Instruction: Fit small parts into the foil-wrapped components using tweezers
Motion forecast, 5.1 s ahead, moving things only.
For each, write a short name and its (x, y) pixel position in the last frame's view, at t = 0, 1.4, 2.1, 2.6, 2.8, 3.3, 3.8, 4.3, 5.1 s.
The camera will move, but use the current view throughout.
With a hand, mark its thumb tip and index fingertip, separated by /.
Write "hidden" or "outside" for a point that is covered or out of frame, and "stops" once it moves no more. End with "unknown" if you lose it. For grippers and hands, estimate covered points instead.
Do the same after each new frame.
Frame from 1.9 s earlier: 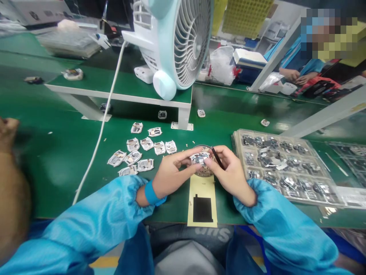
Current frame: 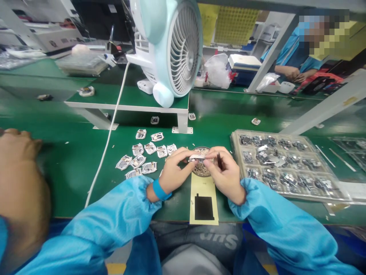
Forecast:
black tweezers: (220, 161) (223, 175) (219, 182) (221, 182) (218, 186) (217, 187) (223, 189) (219, 191) (260, 141)
white foil-wrapped component: (198, 157) (203, 113) stops
white foil-wrapped component: (155, 120) hidden (188, 198) (178, 193) (176, 192) (176, 190) (178, 190) (177, 189) (192, 179)
right hand: (206, 160)/(207, 157) (224, 160)/(207, 177) (206, 188)/(207, 186) (209, 186)/(210, 184) (205, 187)/(205, 185) (204, 187)/(204, 186) (207, 191)/(208, 189) (206, 192)/(205, 190) (251, 144)/(254, 139)

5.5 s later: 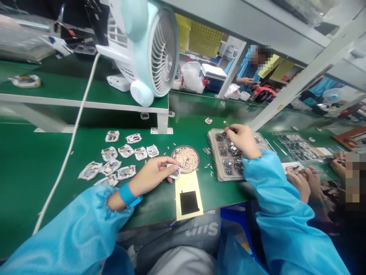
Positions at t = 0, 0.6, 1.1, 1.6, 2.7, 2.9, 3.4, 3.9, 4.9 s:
black tweezers: (232, 130) (223, 134) (226, 135) (226, 132) (196, 147) (195, 152) (191, 153) (191, 153) (190, 156)
white foil-wrapped component: (174, 171) (174, 171) (175, 172) (174, 172) (174, 167) (174, 159) (176, 159) (177, 159) (174, 156)
small dark circuit part: hidden hidden hidden hidden (185, 157) (177, 160) (175, 158) stops
left hand: (181, 167)/(180, 166) (181, 166)/(180, 167) (180, 166)/(180, 167) (181, 166)/(180, 167) (174, 156)/(177, 160) (168, 156)/(174, 151) (174, 164)/(177, 149) (176, 163)/(177, 150) (176, 159)/(176, 155)
right hand: (226, 131)/(224, 133) (216, 139)/(217, 132) (221, 142)/(216, 134) (219, 144)/(222, 133) (185, 155)/(186, 161) (183, 158)/(185, 161) (180, 157)/(184, 164) (180, 158)/(185, 162) (177, 160)/(178, 156)

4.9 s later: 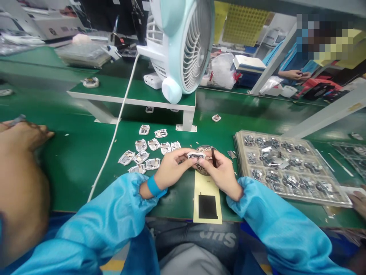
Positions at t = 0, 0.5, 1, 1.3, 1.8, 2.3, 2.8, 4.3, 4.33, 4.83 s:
black tweezers: (214, 158) (218, 156) (227, 153) (218, 156) (222, 180) (224, 183) (223, 186) (225, 183) (225, 183) (233, 149)
white foil-wrapped component: (196, 155) (171, 133) (155, 118) stops
white foil-wrapped component: (149, 109) (166, 125) (181, 141) (190, 150) (172, 171) (181, 186) (178, 186) (185, 185) (186, 185) (208, 169)
right hand: (199, 160)/(200, 156) (212, 156)/(205, 158) (220, 154)/(215, 158) (213, 159)/(213, 157) (213, 185)/(216, 180) (215, 187)/(219, 185) (215, 188)/(216, 186) (214, 186)/(216, 184) (213, 186)/(214, 184) (232, 153)/(231, 151)

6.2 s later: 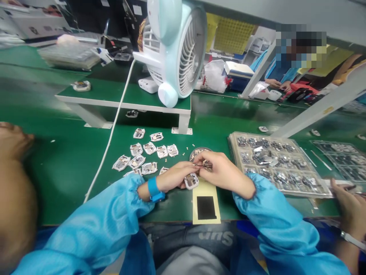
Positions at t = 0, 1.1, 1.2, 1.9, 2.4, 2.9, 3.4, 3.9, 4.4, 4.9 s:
black tweezers: hidden hidden hidden (206, 156) (207, 155) (208, 152) (209, 148) stops
white foil-wrapped component: hidden (178, 145) (181, 146) (189, 155) (192, 155) (193, 155) (193, 153) (196, 152) (199, 155) (199, 155)
small dark circuit part: hidden (186, 159) (192, 158) (191, 157) (192, 155) (193, 155) (193, 153) (196, 152) (198, 155) (199, 155)
right hand: (203, 165)/(196, 162) (186, 169)/(184, 162) (194, 161)/(193, 155) (194, 164)/(198, 165) (194, 162)/(199, 169) (196, 158)/(203, 168) (197, 158)/(200, 154) (199, 157)/(199, 154) (198, 157)/(200, 156) (200, 157)/(203, 158)

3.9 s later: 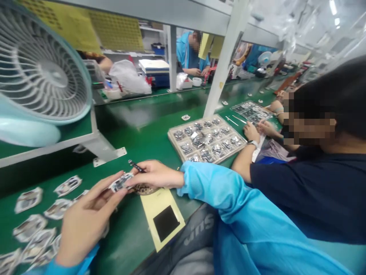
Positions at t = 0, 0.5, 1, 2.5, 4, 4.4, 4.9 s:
black tweezers: (137, 167) (138, 168) (137, 168) (133, 172) (139, 174) (136, 175) (142, 173)
white foil-wrapped component: (121, 182) (127, 182) (128, 182) (106, 192) (95, 199) (88, 201) (60, 193)
white foil-wrapped component: (41, 162) (41, 162) (41, 162) (41, 162) (41, 162) (41, 162) (58, 172)
left hand: (129, 185)/(123, 174) (129, 186)/(128, 177) (130, 184)/(127, 177) (132, 195)/(125, 177) (127, 187)/(126, 181) (120, 185)/(123, 178) unknown
right hand: (121, 188)/(129, 180) (121, 188)/(131, 182) (122, 187)/(133, 183) (125, 189)/(129, 184) (122, 189)/(131, 182) (119, 194)/(125, 181) (130, 180)/(132, 180)

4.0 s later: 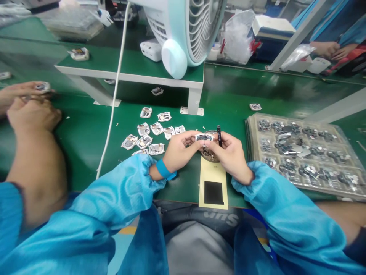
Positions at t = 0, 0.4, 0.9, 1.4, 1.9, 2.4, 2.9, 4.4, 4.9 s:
black tweezers: (220, 137) (219, 137) (224, 139) (226, 147) (227, 140) (224, 167) (224, 167) (236, 166) (243, 160)
white foil-wrapped component: (204, 137) (201, 136) (182, 118) (166, 104) (153, 91) stops
white foil-wrapped component: (157, 91) (157, 91) (165, 100) (175, 110) (187, 124) (196, 148) (198, 167) (203, 161) (207, 155)
right hand: (204, 141)/(208, 139) (203, 144)/(205, 136) (213, 138)/(212, 139) (232, 126)/(219, 145) (222, 142)/(220, 139) (216, 174)/(216, 172) (213, 174)/(214, 171) (223, 168)/(221, 165) (233, 163)/(235, 161)

